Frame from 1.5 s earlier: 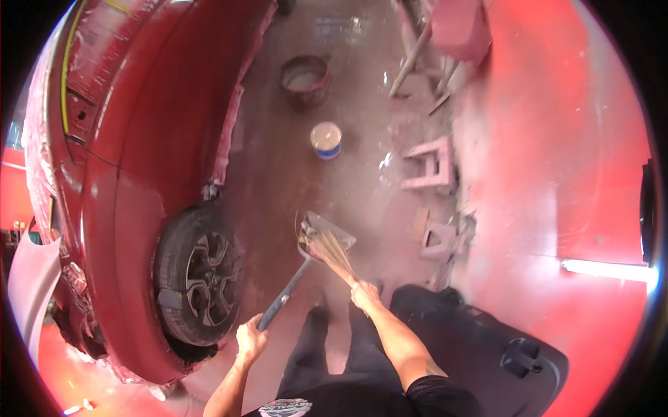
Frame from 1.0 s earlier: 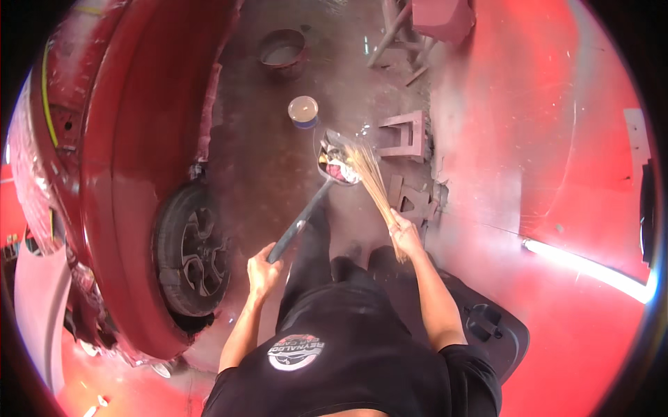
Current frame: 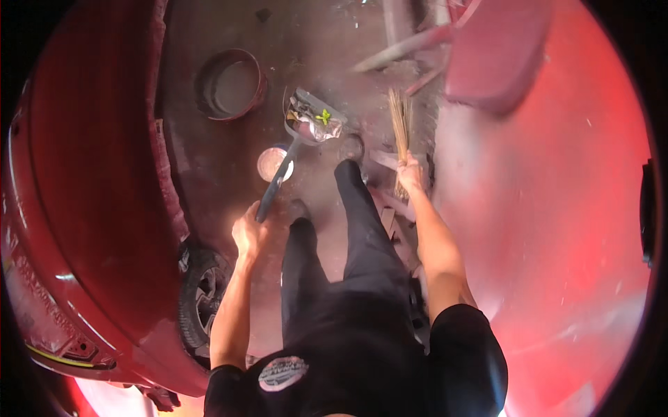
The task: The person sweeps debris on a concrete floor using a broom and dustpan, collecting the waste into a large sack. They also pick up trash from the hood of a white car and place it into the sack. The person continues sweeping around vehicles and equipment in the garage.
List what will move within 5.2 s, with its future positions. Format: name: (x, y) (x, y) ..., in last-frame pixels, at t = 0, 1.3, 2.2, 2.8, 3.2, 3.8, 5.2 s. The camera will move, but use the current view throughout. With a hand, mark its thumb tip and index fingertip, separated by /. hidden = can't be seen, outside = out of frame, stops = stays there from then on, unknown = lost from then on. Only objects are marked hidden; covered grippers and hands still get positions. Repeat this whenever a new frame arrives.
straw stick broom: (400, 138) (349, 101) (401, 121) (338, 88) (335, 129) (314, 134) outside
long-handled dustpan: (310, 123) (294, 94) (297, 98) (300, 94) (294, 101) (295, 100) outside
left hand: (262, 222)/(256, 202) (272, 185)/(265, 172) (261, 195)/(259, 175) (283, 165)/(265, 169) (252, 203)/(254, 179) (267, 190)/(261, 170) (172, 76)/(171, 60)
right hand: (401, 160)/(408, 151) (379, 119)/(370, 108) (392, 143)/(394, 139) (355, 101)/(351, 95) (361, 159)/(359, 144) (325, 157)/(325, 147) outside

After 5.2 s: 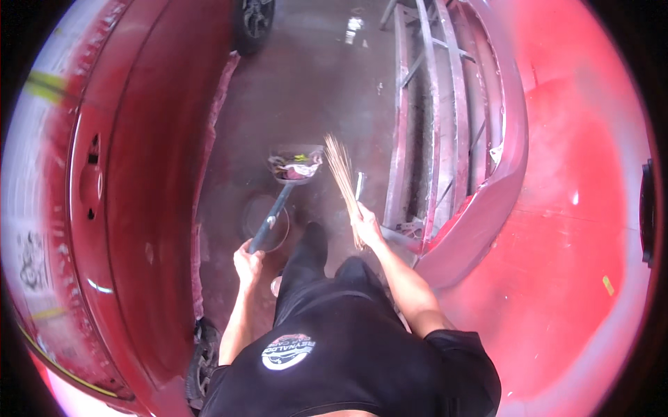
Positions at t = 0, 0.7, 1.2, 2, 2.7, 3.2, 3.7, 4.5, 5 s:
straw stick broom: (345, 188) (353, 85) (309, 62) (283, 73) (262, 84) (259, 78) (269, 90) (333, 28) (372, 51)
long-handled dustpan: (294, 169) (264, 109) (252, 101) (248, 112) (246, 101) (250, 98) (252, 98) (297, 23) (307, 9)
left hand: (258, 253)/(254, 239) (242, 167)/(241, 168) (236, 146)/(235, 147) (233, 119)/(226, 125) (228, 117)/(221, 122) (231, 119)/(226, 124) (236, 131)/(232, 133) (241, 66)/(241, 64) (261, 42)/(259, 43)
right hand: (352, 216)/(358, 201) (366, 109)/(367, 101) (331, 77)/(323, 73) (265, 71)/(265, 72) (286, 94)/(285, 96) (279, 90)/(280, 91) (286, 107)/(289, 110) (345, 58)/(348, 53) (377, 80)/(380, 78)

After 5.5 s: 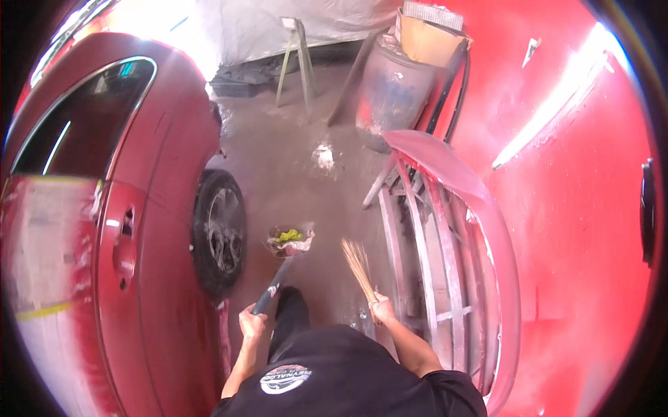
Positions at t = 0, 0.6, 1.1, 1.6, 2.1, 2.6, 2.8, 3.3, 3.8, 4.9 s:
straw stick broom: (362, 276) (341, 155) (375, 47) (388, 40) stops
long-handled dustpan: (291, 243) (283, 172) (292, 125) (290, 98) (292, 92) (301, 84) (299, 92) (305, 90) (307, 93) (310, 87)
left hand: (264, 317)/(261, 306) (243, 220)/(243, 215) (264, 164)/(262, 163) (269, 128)/(268, 129) (265, 112)/(265, 113) (278, 100)/(277, 102) (273, 109)/(273, 111) (280, 105)/(280, 106) (280, 109)/(279, 111) (286, 102)/(285, 104)
right hand: (371, 302)/(375, 292) (346, 199)/(355, 188) (380, 74)/(385, 65) (397, 60)/(401, 54) (393, 21)/(393, 15) (449, 22)/(453, 16) (463, 18)/(463, 14) outside (442, 15)/(433, 9) (423, 19)/(433, 20)

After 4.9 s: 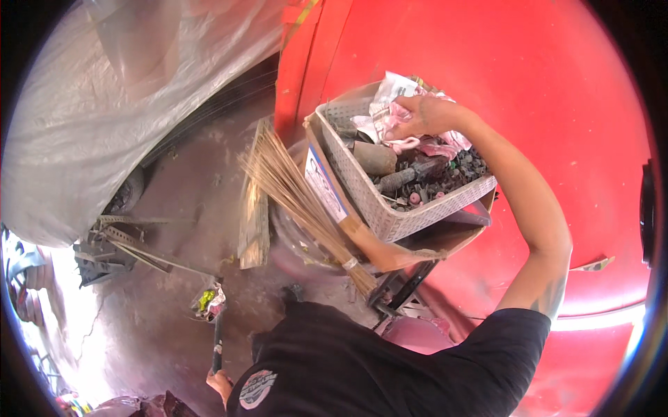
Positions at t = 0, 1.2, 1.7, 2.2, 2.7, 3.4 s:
crumpled paint-stained newspaper: (409, 121) (416, 121) (417, 116) (407, 116) (411, 113) (482, 95)
right hand: (396, 135)/(401, 109) (426, 121)/(424, 110) (439, 102)/(404, 69) (419, 112)/(368, 92) (407, 111)/(372, 105) (477, 73)/(458, 57)

